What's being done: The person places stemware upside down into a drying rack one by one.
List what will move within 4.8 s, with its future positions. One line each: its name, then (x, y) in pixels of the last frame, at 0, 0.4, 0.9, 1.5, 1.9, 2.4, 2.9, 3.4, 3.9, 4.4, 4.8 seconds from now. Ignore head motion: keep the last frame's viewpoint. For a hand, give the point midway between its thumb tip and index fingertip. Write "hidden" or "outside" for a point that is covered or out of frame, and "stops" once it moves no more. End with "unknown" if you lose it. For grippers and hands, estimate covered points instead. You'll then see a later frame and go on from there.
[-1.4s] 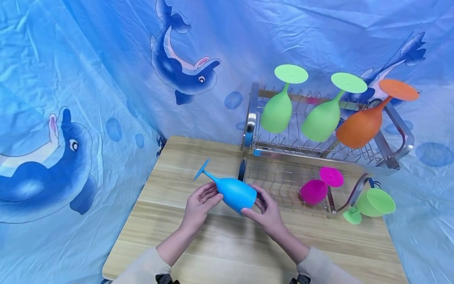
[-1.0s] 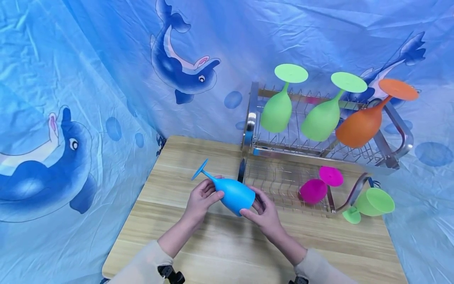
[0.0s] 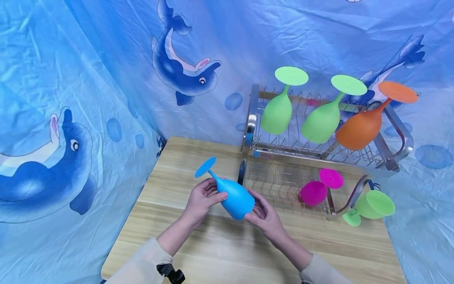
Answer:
blue plastic goblet: (230, 193) (226, 195) (241, 204) (268, 197) (275, 191) (283, 185) (288, 184) stops
left hand: (221, 188) (219, 191) (237, 200) (267, 195) (275, 188) (283, 183) (288, 182) (289, 184) stops
right hand: (244, 203) (273, 205) (326, 197) (434, 142) (419, 136) (411, 133) (408, 135) stops

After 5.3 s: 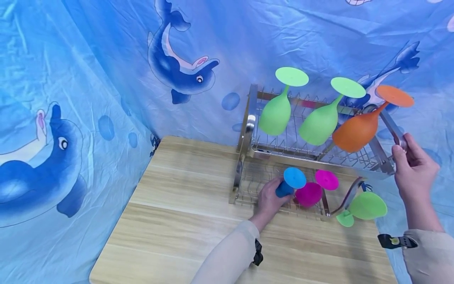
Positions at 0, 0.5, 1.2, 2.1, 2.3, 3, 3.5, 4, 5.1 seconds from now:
blue plastic goblet: (287, 186) (287, 188) (297, 189) stops
green plastic goblet: (363, 207) (363, 207) (363, 207) (363, 207) (363, 207) (364, 208) (364, 208) (369, 212) (302, 214)
left hand: (286, 189) (282, 195) (261, 206) (227, 202) (225, 202) (224, 204) (224, 206) (224, 207) (231, 209)
right hand: (403, 140) (402, 141) (406, 146) (396, 199) (390, 207) (377, 210) (374, 206) (379, 209) (305, 211)

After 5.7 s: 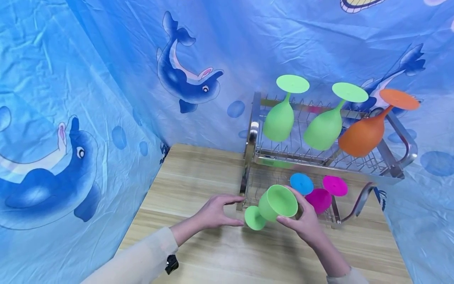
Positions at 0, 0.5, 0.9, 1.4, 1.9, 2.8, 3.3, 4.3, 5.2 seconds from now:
green plastic goblet: (272, 206) (263, 200) (261, 199) (259, 201) (258, 202) (259, 203) (258, 202) (261, 206) (252, 204)
left hand: (241, 213) (245, 209) (245, 210) (241, 212) (240, 211) (241, 209) (241, 209) (235, 200) (213, 209)
right hand: (277, 203) (269, 199) (266, 197) (267, 199) (272, 201) (273, 201) (271, 202) (274, 206) (268, 211)

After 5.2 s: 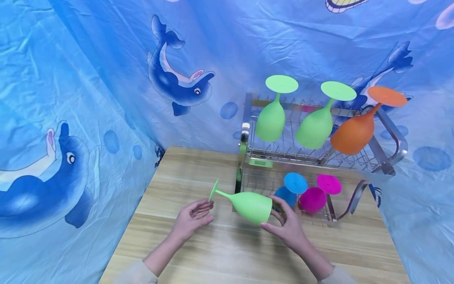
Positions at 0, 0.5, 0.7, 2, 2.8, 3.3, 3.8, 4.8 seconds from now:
green plastic goblet: (246, 205) (241, 202) (240, 201) (241, 199) (243, 196) (249, 192) (254, 190) (261, 190)
left hand: (207, 210) (223, 201) (225, 196) (231, 194) (239, 192) (248, 189) (254, 190) (262, 191)
right hand: (262, 212) (256, 210) (256, 209) (255, 209) (305, 204) (365, 173) (401, 148) (400, 140)

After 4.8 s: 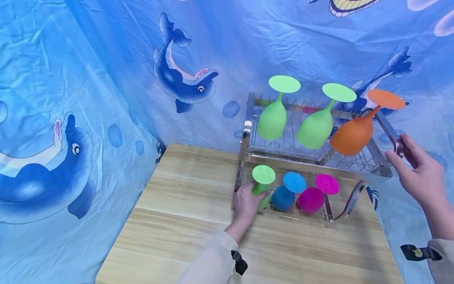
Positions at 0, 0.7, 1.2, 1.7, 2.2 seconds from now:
left hand: (261, 189) (260, 193) (259, 192) (260, 193) (245, 202)

